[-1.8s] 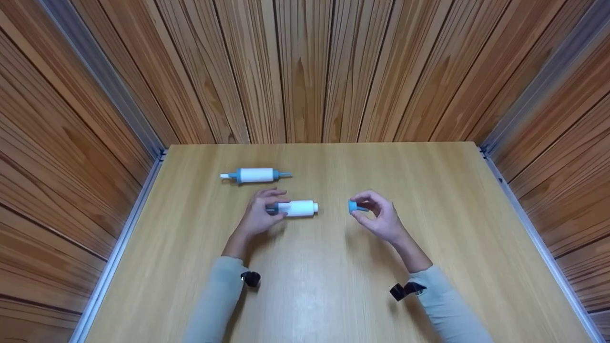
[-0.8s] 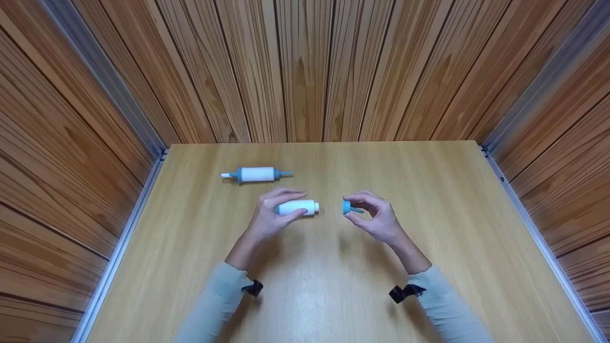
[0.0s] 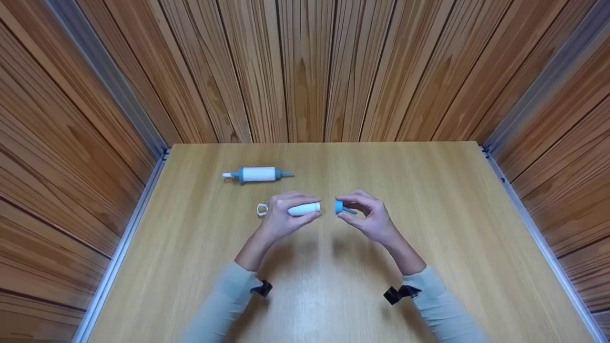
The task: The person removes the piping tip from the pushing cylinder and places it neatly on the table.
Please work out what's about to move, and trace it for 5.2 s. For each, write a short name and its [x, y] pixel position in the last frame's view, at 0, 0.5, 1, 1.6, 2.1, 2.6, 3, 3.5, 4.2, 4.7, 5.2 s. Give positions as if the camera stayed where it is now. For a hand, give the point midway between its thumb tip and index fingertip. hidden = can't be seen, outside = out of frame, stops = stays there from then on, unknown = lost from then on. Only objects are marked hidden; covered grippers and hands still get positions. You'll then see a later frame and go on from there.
blue screw ring: [339, 207] [333, 208] stops
thin blue piping tip: [349, 211] [343, 211] [339, 214] [338, 215] [335, 212] stops

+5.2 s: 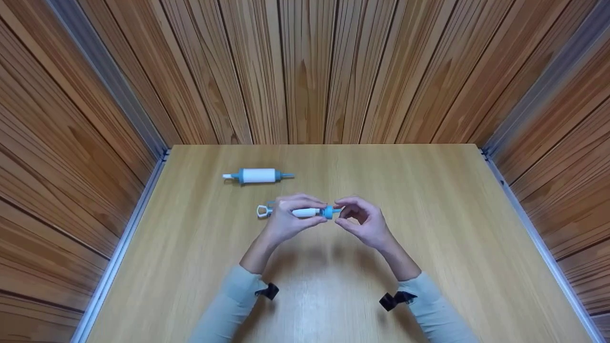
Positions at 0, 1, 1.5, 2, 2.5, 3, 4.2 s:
blue screw ring: [329, 212] [332, 215] [334, 213] [337, 213] [344, 213] [350, 212] [374, 200]
thin blue piping tip: [335, 212] [331, 215] [329, 215] [328, 214] [329, 213] [328, 211] [344, 197]
left hand: [330, 213] [333, 216] [330, 216] [329, 216] [327, 216] [327, 213] [343, 199]
right hand: [341, 214] [339, 218] [341, 216] [343, 216] [351, 215] [356, 214] [381, 203]

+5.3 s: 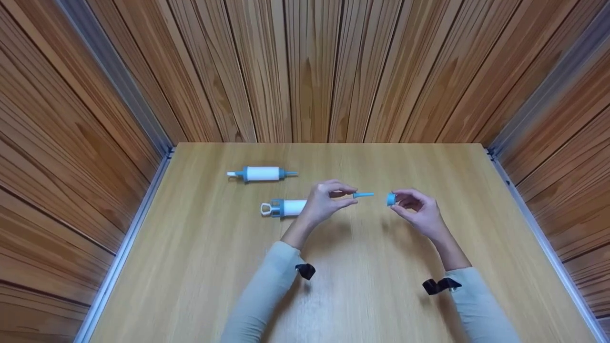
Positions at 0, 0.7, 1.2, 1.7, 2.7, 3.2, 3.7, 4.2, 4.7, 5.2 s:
blue screw ring: [391, 199] [400, 202] [403, 207] [404, 212] [405, 215] stops
thin blue piping tip: [362, 195] [365, 199] [366, 202] [367, 208] stops
left hand: [361, 196] [365, 199] [367, 203] [368, 208] [367, 214] [367, 215] [367, 215] [367, 211] [365, 204] [357, 195]
right hand: [397, 202] [406, 204] [410, 209] [411, 214] [411, 215] [410, 214] [410, 215] [410, 212] [413, 205] [404, 202]

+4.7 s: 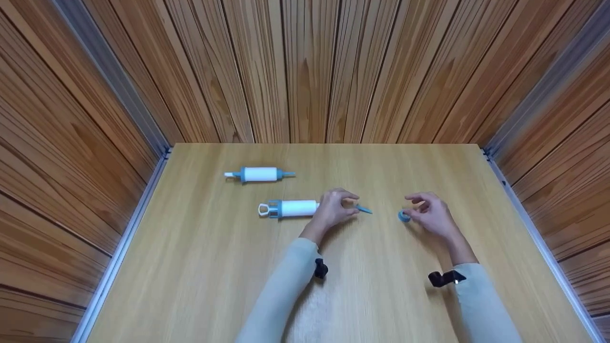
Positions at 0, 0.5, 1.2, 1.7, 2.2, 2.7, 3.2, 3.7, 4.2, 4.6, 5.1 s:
left hand: [363, 205] [355, 195] [332, 186] [312, 179] [296, 175] [285, 175] [278, 177] [274, 179] [270, 181] [269, 183] [266, 185]
right hand: [410, 205] [401, 203] [376, 200] [359, 203] [353, 207] [357, 206] [360, 203] [365, 200] [368, 199] [372, 198] [375, 198]

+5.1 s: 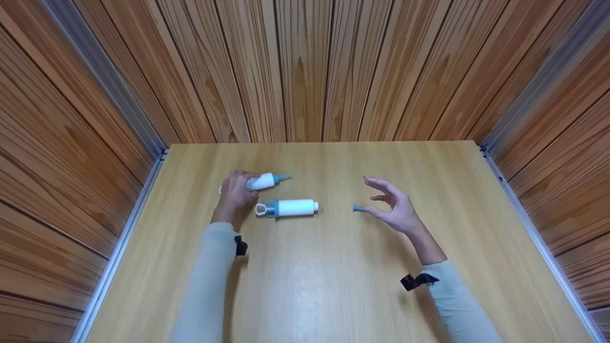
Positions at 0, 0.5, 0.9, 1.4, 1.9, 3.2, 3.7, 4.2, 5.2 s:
white and blue piping syringe with nozzle: [257, 183] [258, 183] [259, 183] [259, 184] [260, 180] [268, 177] [277, 179] [288, 183] [307, 193]
left hand: [263, 185] [262, 183] [262, 184] [261, 185] [261, 183] [271, 179] [280, 180] [292, 185] [310, 195]
right hand: [372, 196] [374, 196] [373, 189] [373, 183] [370, 178] [366, 181] [362, 185] [358, 187] [350, 191]

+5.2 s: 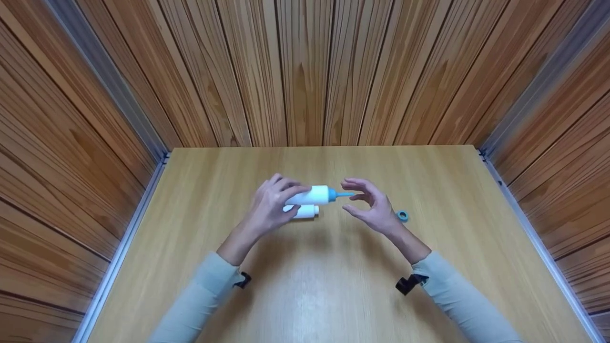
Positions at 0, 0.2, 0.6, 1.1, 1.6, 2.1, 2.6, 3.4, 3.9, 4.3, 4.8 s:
white and blue piping syringe with nozzle: [307, 196] [309, 198] [315, 200] [317, 203] [319, 205] [320, 206] [318, 212] [320, 216] stops
left hand: [310, 198] [313, 200] [318, 203] [321, 205] [322, 209] [323, 210] [321, 215] [322, 219] stops
right hand: [350, 194] [347, 196] [346, 200] [348, 202] [350, 204] [350, 205] [349, 211] [350, 215] stops

